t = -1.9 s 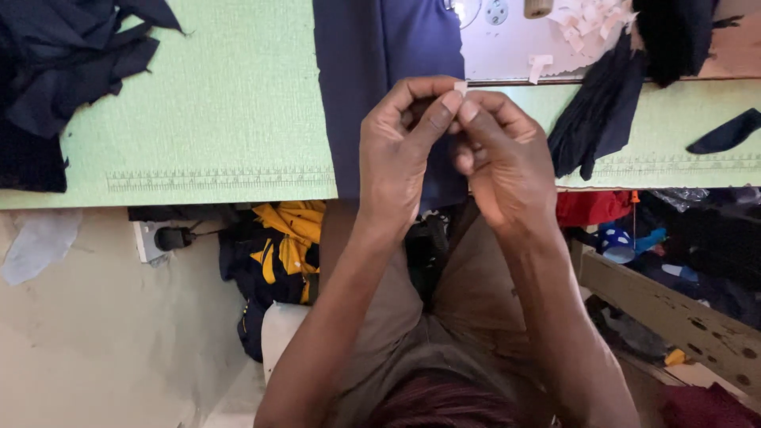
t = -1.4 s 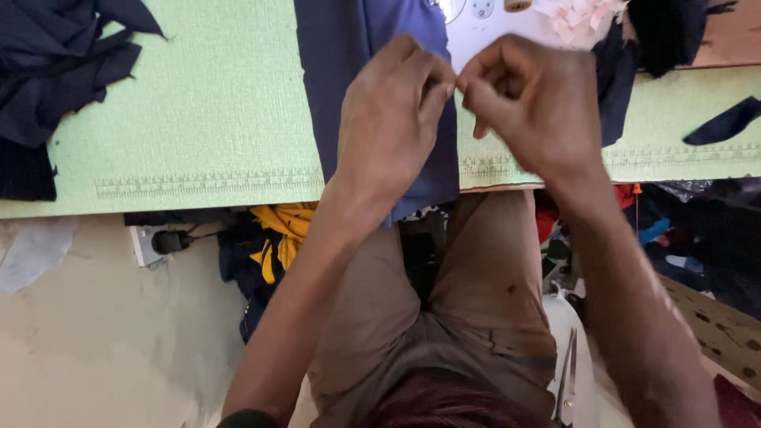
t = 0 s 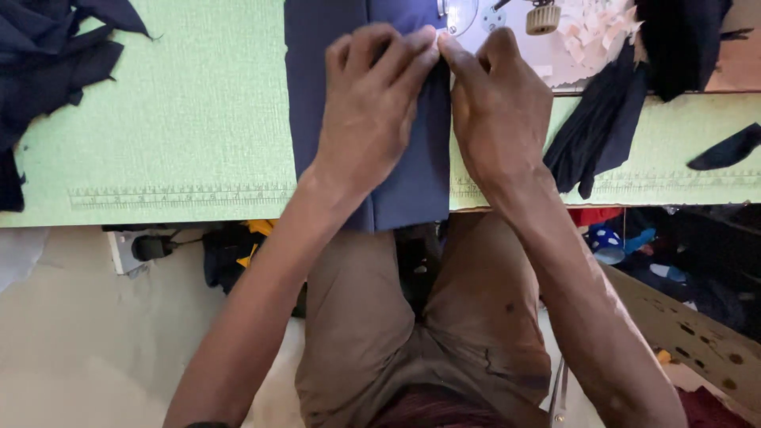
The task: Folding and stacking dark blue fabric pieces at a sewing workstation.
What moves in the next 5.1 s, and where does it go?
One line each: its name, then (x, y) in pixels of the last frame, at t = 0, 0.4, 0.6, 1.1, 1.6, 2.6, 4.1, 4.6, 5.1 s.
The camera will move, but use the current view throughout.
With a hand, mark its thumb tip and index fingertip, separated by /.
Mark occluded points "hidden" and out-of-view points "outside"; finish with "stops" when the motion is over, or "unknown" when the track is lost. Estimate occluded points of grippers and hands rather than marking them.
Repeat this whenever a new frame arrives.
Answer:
navy fabric panel with seam: (369, 101) (386, 76) (396, 61) (378, 75) (378, 75) (364, 76) (362, 13) (311, 5) (314, 6)
small dark fabric piece: hidden hidden hidden (582, 125) (449, 137) (454, 131) hidden hidden hidden
right hand: (462, 67)/(447, 35) (509, 171)/(505, 165) (622, 131)/(644, 140) (556, 161)/(568, 163) (446, 166)/(449, 170) (460, 135)/(470, 139) (656, 99)/(653, 63) unknown

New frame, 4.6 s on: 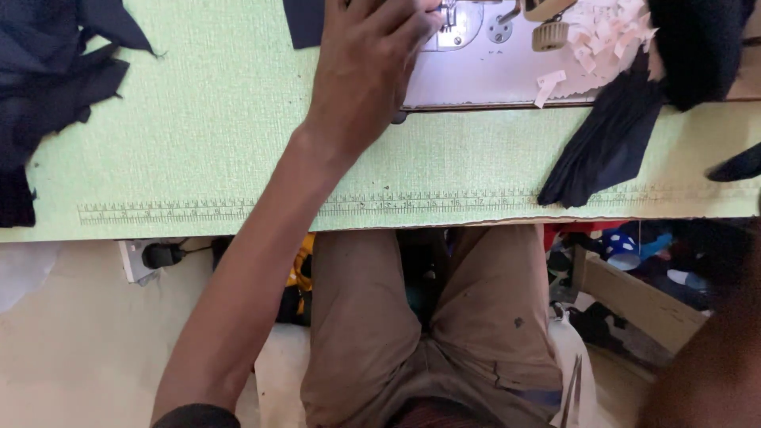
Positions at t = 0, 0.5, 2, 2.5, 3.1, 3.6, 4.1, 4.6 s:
navy fabric panel with seam: (312, 18) (315, 18) outside stops
stack of navy fabric panels: (15, 200) (15, 200) outside (12, 138) (24, 144) (102, 85) (79, 113) (97, 127)
loose heap of navy fabric cuttings: (53, 74) (53, 74) outside outside outside stops
left hand: (429, 38)/(437, 29) (406, 36)/(430, 29) outside (43, 141)/outside (55, 175)/outside (212, 101)/outside (132, 115)/(55, 71) (87, 71)/(91, 90)

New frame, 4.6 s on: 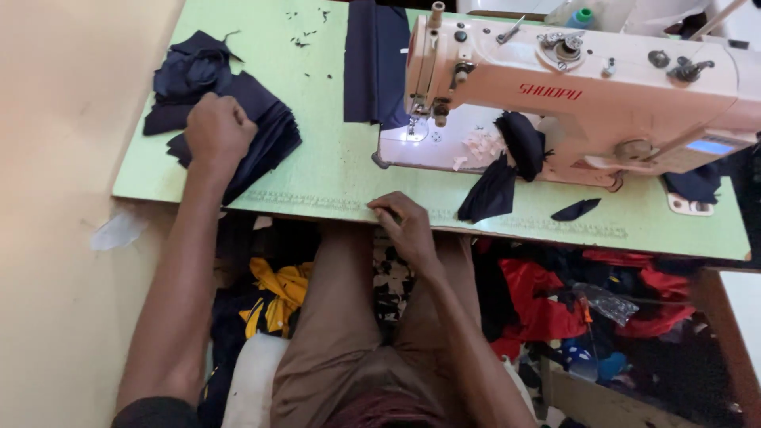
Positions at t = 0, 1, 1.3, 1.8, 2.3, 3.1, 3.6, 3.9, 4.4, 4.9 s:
navy fabric panel with seam: hidden (347, 169) (348, 207) (338, 246) (376, 237) (371, 221) (370, 177) stops
left hand: (241, 119)/(239, 126) (354, 197)/(365, 164) (362, 203)/(364, 197) (402, 143)/(393, 143) (371, 233)/(370, 228) (397, 164)/(394, 140) (423, 160)/(423, 151) (453, 179)/(466, 162) (449, 179)/(451, 160) (488, 213)/(502, 196)
right hand: (375, 208)/(369, 205) (373, 185)/(357, 161) (357, 208)/(349, 189) (383, 271)/(379, 271) (403, 226)/(410, 233) (394, 266)/(391, 275) (464, 191)/(498, 180) (486, 206)/(495, 187) (500, 194)/(514, 188) (519, 192)/(523, 194)

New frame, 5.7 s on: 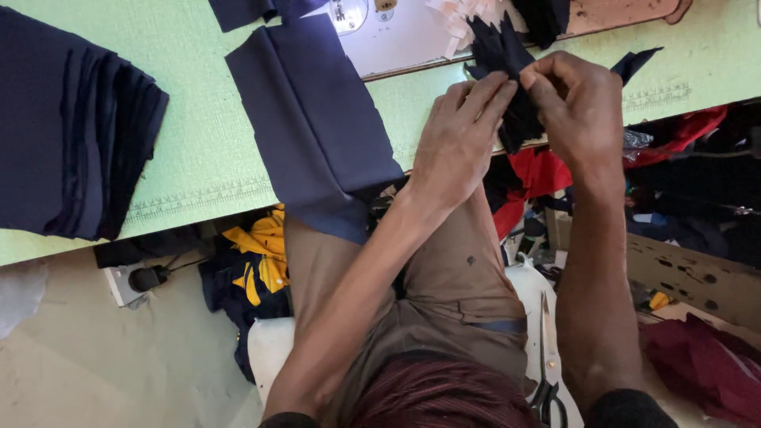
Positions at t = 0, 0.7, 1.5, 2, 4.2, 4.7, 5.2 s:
navy fabric panel with seam: (315, 125) (315, 125) (320, 127) (324, 126) (301, 106) (301, 104) (291, 98)
bunch of small dark fabric pieces: (509, 83) (494, 75) stops
small dark fabric piece: (514, 53) (439, 97) (336, 82) (336, 64) (296, 6) hidden hidden
left hand: (499, 115)/(510, 81) (438, 108)/(438, 107) (323, 53)/(314, 59) (325, 36)/(314, 34) (329, 58)/(333, 56) unknown
right hand: (526, 72)/(523, 78) (455, 112)/(464, 114) (359, 105)/(351, 100) (348, 78)/(344, 78) (434, 116)/(426, 88) (362, 157)/(352, 143) (453, 64)/(455, 54)

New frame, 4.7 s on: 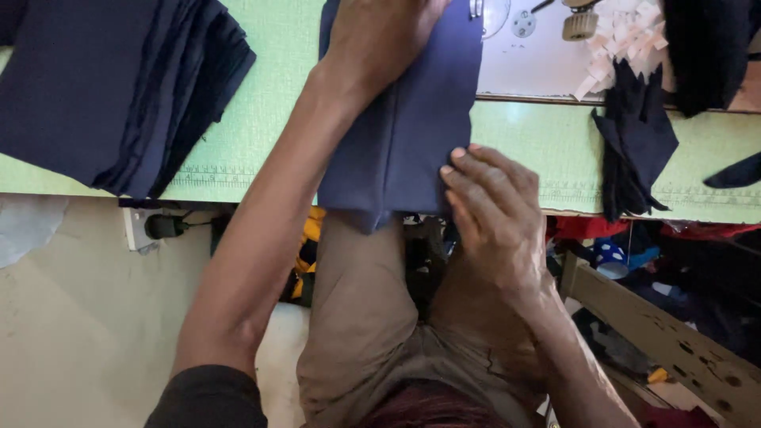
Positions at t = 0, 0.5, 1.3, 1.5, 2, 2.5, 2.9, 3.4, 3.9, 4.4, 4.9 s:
navy fabric panel with seam: (404, 113) (397, 104) (386, 90) (386, 90) (386, 90) (392, 91) (392, 92) (394, 95) (397, 85) (400, 74) (400, 74)
small white label: hidden hidden (532, 104) (517, 106) (497, 105) (463, 73) (475, 58) (469, 29) hidden hidden hidden
small dark fabric piece: hidden hidden hidden hidden hidden hidden hidden hidden hidden (658, 142) (499, 163)
right hand: (449, 186)/(444, 169) (579, 108)/(591, 101) (543, 105)/(542, 103) (512, 118)/(511, 108) (502, 108)/(500, 120) (470, 59)/(480, 77) (496, 72)/(509, 71) (493, 54)/(477, 35) (584, 163)/(586, 155) (664, 143)/(672, 144) (506, 185)/(523, 162)

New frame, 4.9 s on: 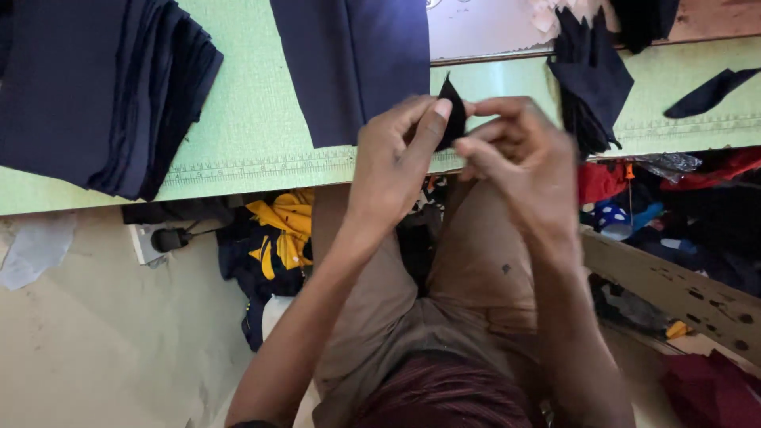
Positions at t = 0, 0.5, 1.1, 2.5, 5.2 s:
navy fabric panel with seam: (354, 57) (354, 57) (344, 67) (348, 71) outside
small dark fabric piece: (449, 113) (413, 91) (426, 90) (432, 116) hidden
left hand: (447, 103)/(469, 123) (411, 76)/(408, 77) (425, 93)/(422, 66) (418, 83)/(423, 81) (405, 43)/(408, 32)
right hand: (464, 137)/(477, 113) (429, 105)/(426, 123) (455, 97)/(456, 106) (442, 128)/(439, 125) (725, 45)/(681, 111)

